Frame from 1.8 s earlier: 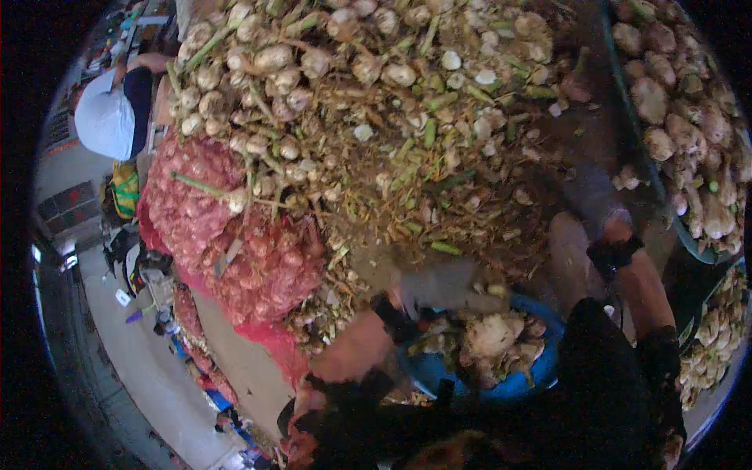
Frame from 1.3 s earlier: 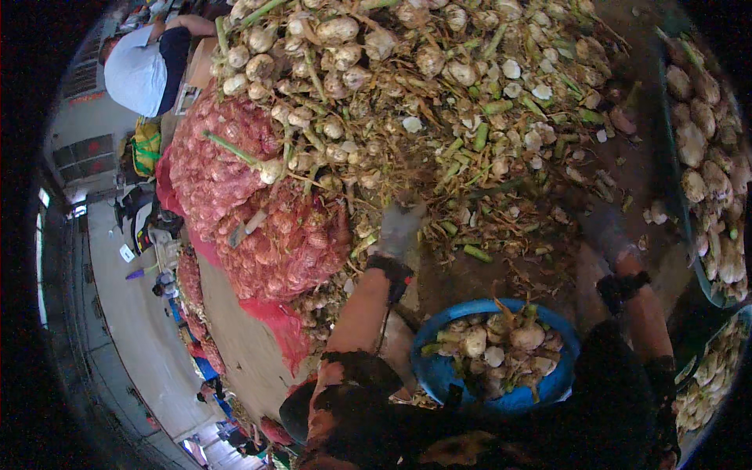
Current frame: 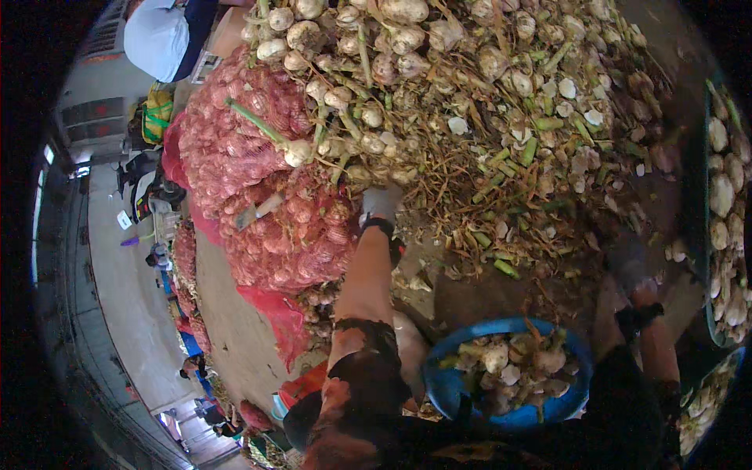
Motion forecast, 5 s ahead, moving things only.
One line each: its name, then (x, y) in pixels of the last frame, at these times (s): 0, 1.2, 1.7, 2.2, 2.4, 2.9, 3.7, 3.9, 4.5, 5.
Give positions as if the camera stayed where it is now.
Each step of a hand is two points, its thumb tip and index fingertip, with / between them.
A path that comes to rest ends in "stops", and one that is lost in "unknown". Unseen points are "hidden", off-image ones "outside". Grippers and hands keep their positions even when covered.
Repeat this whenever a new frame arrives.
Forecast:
broad-bladed knife: hidden (532, 237) (557, 238) (642, 171) (585, 172) (589, 204) (570, 219) (540, 241) hidden hidden
garlic bulb with dry stalk: hidden (520, 207) (533, 216) (520, 192) (554, 234) (514, 348) hidden hidden hidden hidden
brownish garlic bulb: hidden hidden (489, 174) (489, 174) (489, 174) (504, 190) (523, 213) (533, 213) (561, 240) hidden
garlic bulb with short stalk: hidden (516, 150) (516, 150) (516, 150) (516, 150) (516, 150) (516, 150) (516, 150) (516, 150) (501, 144)
left hand: (387, 194)/(386, 193) (540, 247)/(538, 231) (563, 246)/(559, 233) (565, 228)/(535, 196) (565, 226)/(585, 226) (490, 183)/(468, 168) (508, 195)/(533, 196) (527, 212)/(543, 208) (570, 242)/(573, 227) (511, 158)/(486, 149)
right hand: (606, 240)/(609, 224) (570, 256)/(570, 231) (581, 255)/(586, 231) (625, 212)/(609, 205) (588, 230)/(586, 216) (602, 249)/(603, 235) (604, 246)/(602, 225) (579, 255)/(577, 229) (608, 241)/(612, 221) (606, 236)/(607, 219)

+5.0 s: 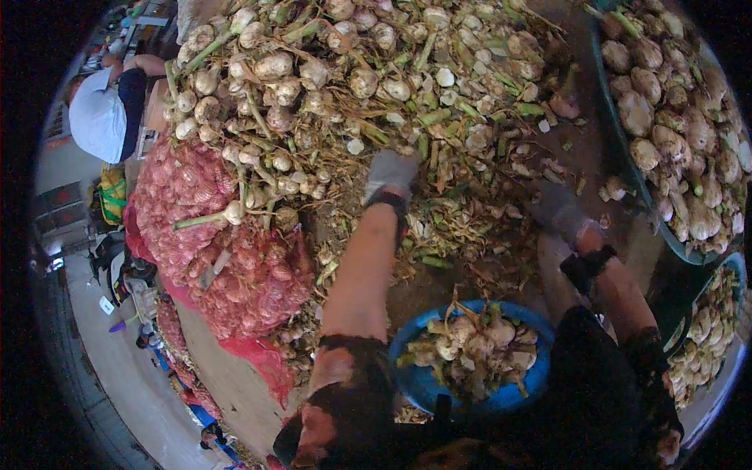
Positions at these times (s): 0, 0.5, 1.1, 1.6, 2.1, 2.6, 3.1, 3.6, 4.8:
broad-bladed knife: hidden (449, 201) (450, 238) (454, 224) (458, 211) (461, 199) (457, 225) (449, 240) (494, 195)
garlic bulb with short stalk: (404, 153) (453, 240) (442, 215) (492, 289) hidden hidden hidden hidden hidden
garlic bulb with long green stalk: (234, 213) (234, 213) (234, 213) (234, 213) (235, 207) (414, 248) (414, 236) (440, 226) hidden
left hand: (414, 162)/(392, 162) (457, 218)/(451, 210) (441, 216)/(456, 207) (423, 230)/(441, 225) (245, 194)/(241, 206) (419, 228)/(419, 220) (404, 225)/(422, 219) (454, 230)/(463, 224) (367, 204)/(351, 192)
right hand: (529, 204)/(527, 187) (491, 218)/(483, 194) (493, 237)/(486, 216) (525, 200)/(525, 186) (532, 210)/(532, 188) (490, 213)/(485, 190) (495, 230)/(494, 213) (491, 237)/(482, 215) (523, 211)/(523, 194)

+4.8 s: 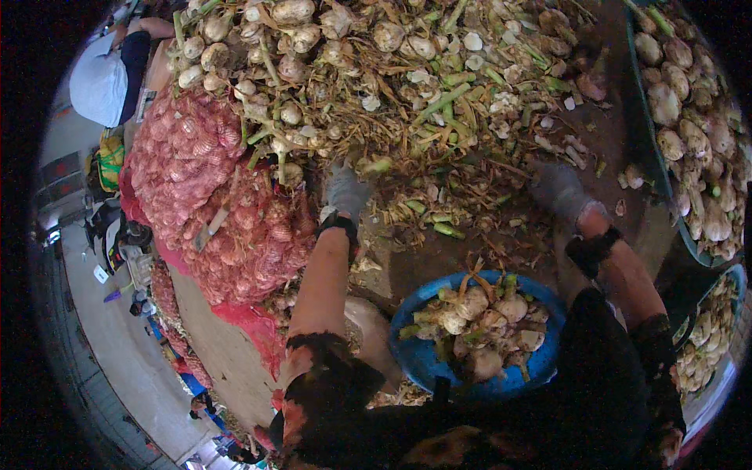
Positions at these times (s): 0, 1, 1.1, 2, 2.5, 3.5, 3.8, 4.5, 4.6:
broad-bladed knife: (503, 168) (442, 224) (451, 216) hidden hidden hidden (506, 164) hidden hidden
pale garlic bulb with green stub: (350, 172) (443, 190) (444, 187) (452, 256) hidden hidden hidden hidden hidden
round garlic bulb with roots: hidden hidden hidden hidden hidden (475, 177) (468, 188) (354, 271) (331, 314)
left hand: (370, 168)/(353, 156) (470, 203)/(482, 195) (476, 211)/(486, 199) (461, 256)/(468, 239) (298, 162)/(287, 158) (480, 191)/(468, 180) (484, 201)/(474, 183) (388, 289)/(366, 255) (368, 334)/(341, 301)
right hand: (532, 188)/(533, 171) (497, 217)/(488, 198) (497, 215)/(492, 195) (525, 166)/(526, 151) (554, 175)/(555, 159) (513, 196)/(521, 180) (519, 201)/(522, 183) (482, 132)/(479, 116) (409, 193)/(408, 169)

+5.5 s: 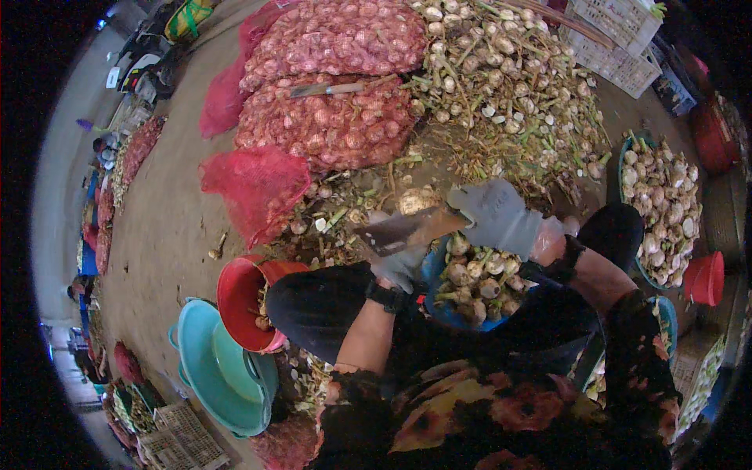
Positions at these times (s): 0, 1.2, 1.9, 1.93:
broad-bladed knife: (410, 229) (473, 209) (527, 179) (525, 179)
round garlic bulb with roots: (418, 202) (441, 216) (506, 219) (504, 220)
left hand: (419, 233)/(426, 216) (464, 230)/(454, 216) (496, 197)/(514, 204) (499, 203)/(513, 208)
right hand: (462, 222)/(453, 199) (490, 216)/(490, 198) (528, 220)/(530, 216) (527, 219)/(530, 213)

